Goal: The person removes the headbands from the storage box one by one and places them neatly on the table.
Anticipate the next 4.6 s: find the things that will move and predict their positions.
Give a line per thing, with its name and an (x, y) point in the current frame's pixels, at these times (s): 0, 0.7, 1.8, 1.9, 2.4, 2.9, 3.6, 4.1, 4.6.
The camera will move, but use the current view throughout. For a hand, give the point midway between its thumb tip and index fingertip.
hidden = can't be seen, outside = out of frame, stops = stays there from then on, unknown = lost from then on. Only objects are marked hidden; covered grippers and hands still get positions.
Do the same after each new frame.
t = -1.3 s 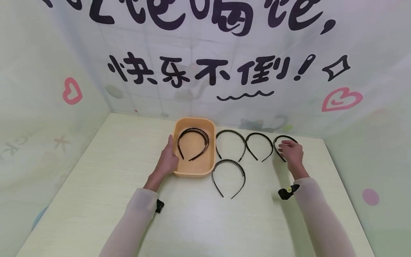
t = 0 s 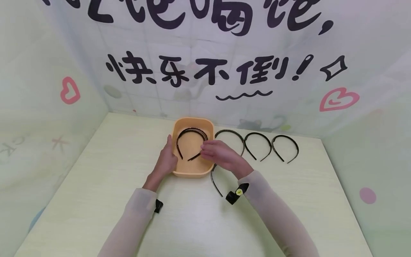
black toothed comb headband: (193, 143) (193, 143) (190, 139) (190, 139) (190, 139) (190, 141) (190, 141) (194, 143) (202, 146)
right hand: (198, 145) (194, 143) (191, 140) (191, 140) (195, 136) (194, 139) (198, 137) (203, 140) (212, 144)

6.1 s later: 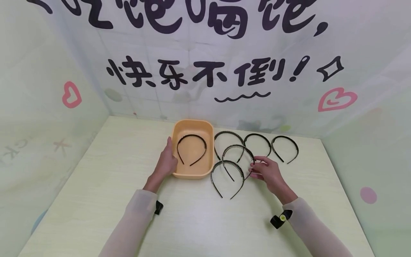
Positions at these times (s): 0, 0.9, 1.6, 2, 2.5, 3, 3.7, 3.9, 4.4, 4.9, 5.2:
black toothed comb headband: (238, 161) (259, 171) (261, 175) stops
right hand: (248, 161) (267, 171) (269, 175) (269, 176) (271, 177) (269, 168) (239, 154) (228, 150) (197, 146) (193, 142) (191, 143)

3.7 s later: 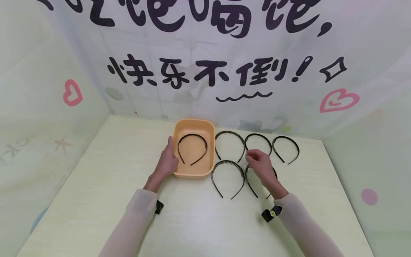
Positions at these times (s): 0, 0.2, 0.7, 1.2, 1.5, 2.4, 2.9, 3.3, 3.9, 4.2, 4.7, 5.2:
black narrow headband: (193, 148) (193, 148) (193, 148) (193, 148) (193, 148) (190, 141) (190, 141) (192, 143) (194, 146) (194, 146) (202, 148) (214, 149)
right hand: (240, 154) (229, 150) (198, 146) (194, 142) (191, 142) (194, 140) (193, 138) (194, 138) (197, 140) (201, 140) (211, 142) (224, 142)

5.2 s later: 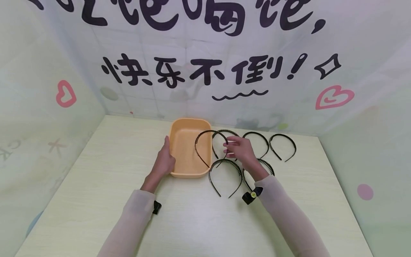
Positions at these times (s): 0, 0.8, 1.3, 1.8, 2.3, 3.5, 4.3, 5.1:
black narrow headband: (211, 148) (229, 151) (240, 154) (254, 157) (266, 162) (290, 172) (292, 179) (290, 181)
right hand: (221, 141) (237, 146) (248, 150) (261, 153) (272, 159) (296, 170) (300, 176) (301, 179)

